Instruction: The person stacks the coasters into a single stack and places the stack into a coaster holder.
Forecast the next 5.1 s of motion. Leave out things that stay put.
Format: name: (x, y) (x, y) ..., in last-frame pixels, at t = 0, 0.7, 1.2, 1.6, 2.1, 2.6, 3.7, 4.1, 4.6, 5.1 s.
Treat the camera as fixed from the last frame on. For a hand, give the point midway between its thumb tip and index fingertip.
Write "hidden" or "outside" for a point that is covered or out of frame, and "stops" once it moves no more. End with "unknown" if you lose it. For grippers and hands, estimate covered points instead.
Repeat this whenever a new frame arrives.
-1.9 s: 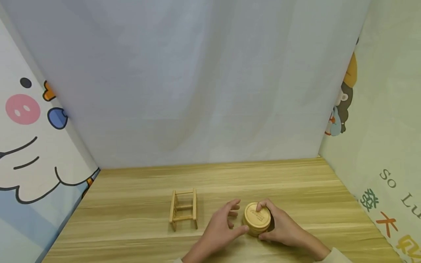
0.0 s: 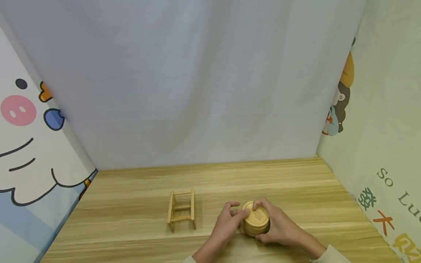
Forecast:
stack of round wooden coasters: (255, 218) (252, 216) (247, 209) (245, 205) (247, 204) (246, 204) (240, 203) (231, 198) (225, 197) (222, 196)
left hand: (241, 201) (237, 201) (233, 197) (231, 194) (232, 195) (232, 196) (225, 196) (214, 190) (209, 189) (209, 189)
right hand: (249, 219) (247, 216) (244, 206) (241, 200) (239, 200) (237, 198) (229, 197) (220, 193) (215, 190) (213, 190)

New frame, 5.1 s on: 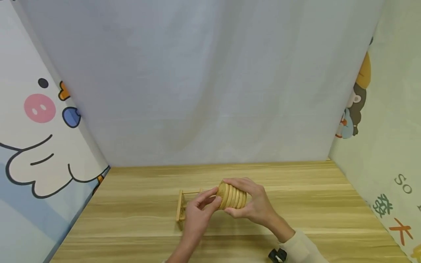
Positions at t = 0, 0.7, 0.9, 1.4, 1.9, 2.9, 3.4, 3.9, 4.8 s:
stack of round wooden coasters: (231, 197) (223, 199) (220, 198) (208, 196) (199, 196) (187, 199) (186, 201) (187, 203) (187, 205)
left hand: (217, 189) (209, 189) (206, 189) (194, 186) (186, 185) (177, 188) (178, 190) stops
right hand: (221, 191) (212, 194) (209, 193) (196, 192) (188, 192) (179, 195) (178, 197) (178, 200) (178, 200)

